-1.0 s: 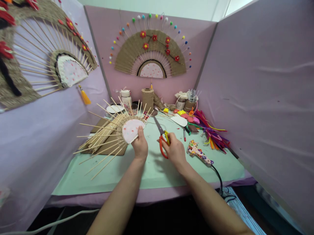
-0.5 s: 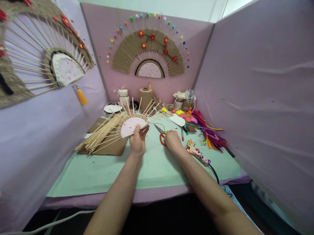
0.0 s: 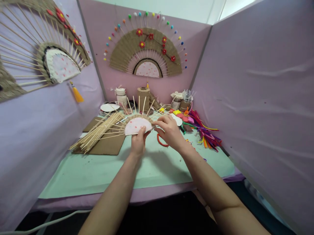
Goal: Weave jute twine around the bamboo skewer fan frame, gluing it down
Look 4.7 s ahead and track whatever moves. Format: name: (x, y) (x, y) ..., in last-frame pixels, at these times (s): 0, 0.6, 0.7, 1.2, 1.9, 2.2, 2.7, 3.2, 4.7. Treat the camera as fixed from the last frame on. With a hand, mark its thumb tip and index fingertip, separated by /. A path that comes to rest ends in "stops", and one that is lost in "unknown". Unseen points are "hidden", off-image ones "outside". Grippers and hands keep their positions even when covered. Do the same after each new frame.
bamboo skewer fan frame with pink semicircle: (138, 123) (134, 124) (134, 124) (141, 124) (139, 126) (144, 128) (147, 129) stops
floral patterned hot glue gun: (189, 144) (189, 144) (189, 144) (189, 144) (190, 147) (189, 145) (181, 143) stops
left hand: (146, 125)/(143, 123) (139, 124)/(139, 124) (140, 124)/(140, 124) (150, 127)/(146, 125) (149, 129)/(145, 129) (153, 132)/(149, 129) (156, 135)/(155, 130) stops
right hand: (155, 127)/(152, 124) (171, 125)/(167, 124) (167, 128)/(166, 130) (169, 131)/(166, 130) (189, 151)/(188, 146) (186, 152)/(183, 155) (179, 147)/(178, 155) (179, 148)/(176, 156) (178, 148)/(174, 156)

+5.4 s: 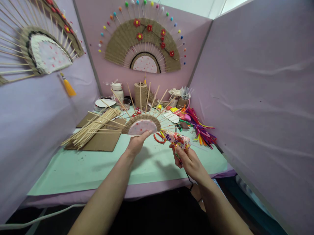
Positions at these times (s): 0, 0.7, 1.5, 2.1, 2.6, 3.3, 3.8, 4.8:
bamboo skewer fan frame with pink semicircle: (142, 124) (143, 124) (136, 122) (145, 125) (144, 125) (140, 124) (141, 125) (150, 124)
floral patterned hot glue gun: (178, 140) (173, 140) (182, 144) (188, 149) stops
left hand: (151, 130)/(150, 126) (151, 130)/(149, 126) (145, 124)/(143, 124) (153, 129)/(151, 126) (153, 129)/(151, 127) (148, 127)/(146, 126) (149, 129)/(147, 127) (146, 123)/(144, 122)
right hand: (175, 145)/(172, 152) (170, 145)/(172, 152) (182, 143)/(183, 139) (155, 134)/(158, 132) (160, 138)/(162, 128) (157, 136)/(158, 136) unknown

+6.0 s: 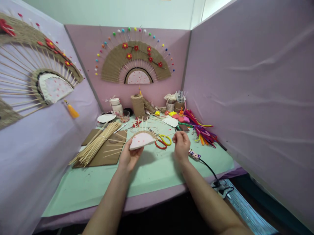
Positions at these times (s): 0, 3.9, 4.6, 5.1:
bamboo skewer fan frame with pink semicircle: (142, 138) (152, 147) stops
cream lace ribbon strip: hidden (165, 72) (145, 121) (133, 123)
left hand: (132, 140)/(134, 137) (151, 124)/(150, 128) (145, 116)/(148, 116) (127, 115)/(128, 112)
right hand: (177, 131)/(176, 135) (163, 63)/(165, 64) (149, 110)/(149, 112) (136, 123)/(135, 124)

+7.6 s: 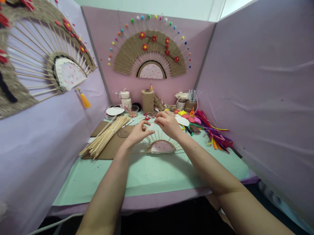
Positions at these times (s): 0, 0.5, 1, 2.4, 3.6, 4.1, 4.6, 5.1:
cream lace ribbon strip: (151, 123) (163, 136) (166, 141) (163, 142) (167, 144) (173, 145) (164, 140) (166, 143)
left hand: (154, 130)/(151, 125) (159, 134)/(159, 135) (163, 136)/(163, 138) (157, 138)/(159, 142) (168, 144)/(168, 146) (172, 142)/(173, 144) (164, 138)/(165, 138) (165, 142)/(166, 144)
right hand: (155, 121)/(154, 123) (172, 137)/(169, 138) (176, 146)/(174, 147) (170, 152)/(171, 149) (205, 153)/(205, 146) (204, 155)/(203, 157) (196, 154)/(198, 163) (192, 151)/(197, 162)

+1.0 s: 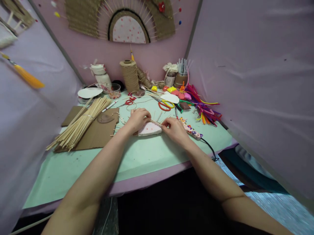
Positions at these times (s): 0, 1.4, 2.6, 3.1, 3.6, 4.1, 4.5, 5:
floral patterned hot glue gun: (189, 129) (189, 129) (194, 126) (201, 129) (189, 131) (184, 131) (182, 131) (181, 131)
cream lace ribbon strip: (153, 122) (150, 123) (154, 126) (161, 125) (151, 122) (153, 124) stops
left hand: (149, 118)/(150, 120) (143, 120)/(146, 124) (155, 125)/(156, 127) (160, 123)/(161, 125) (150, 119)/(151, 120) (152, 123)/(153, 125) stops
right hand: (164, 126)/(162, 128) (158, 134)/(159, 130) (193, 130)/(194, 123) (193, 133)/(192, 134) (184, 133)/(187, 141) (181, 130)/(185, 140) stops

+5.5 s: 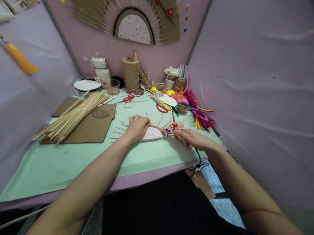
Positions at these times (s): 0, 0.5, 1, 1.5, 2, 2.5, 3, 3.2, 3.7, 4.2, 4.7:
floral patterned hot glue gun: (176, 131) (174, 128) (172, 127) (169, 125) (167, 124) (165, 122) (163, 122) (162, 121) (196, 131) (198, 137) (198, 137)
cream lace ribbon strip: (150, 124) (150, 124) (150, 124) (150, 124) (150, 124) (150, 124) (150, 123) (149, 122) (150, 122) (157, 123) (156, 126)
left hand: (148, 123)/(150, 126) (148, 123)/(149, 126) (148, 123)/(149, 126) (148, 123)/(149, 125) (148, 123)/(149, 125) (148, 123)/(149, 125) (147, 123)/(149, 125) (147, 123)/(149, 124) (149, 119)/(151, 121) (156, 119)/(157, 121) (154, 121)/(156, 123)
right hand: (174, 130)/(176, 140) (172, 128)/(175, 138) (170, 127)/(174, 136) (167, 125)/(175, 134) (165, 124)/(174, 133) (162, 123)/(171, 131) (160, 123)/(170, 131) (161, 121)/(166, 130) (196, 137)/(196, 133) (163, 123)/(165, 122) (165, 129)/(163, 131)

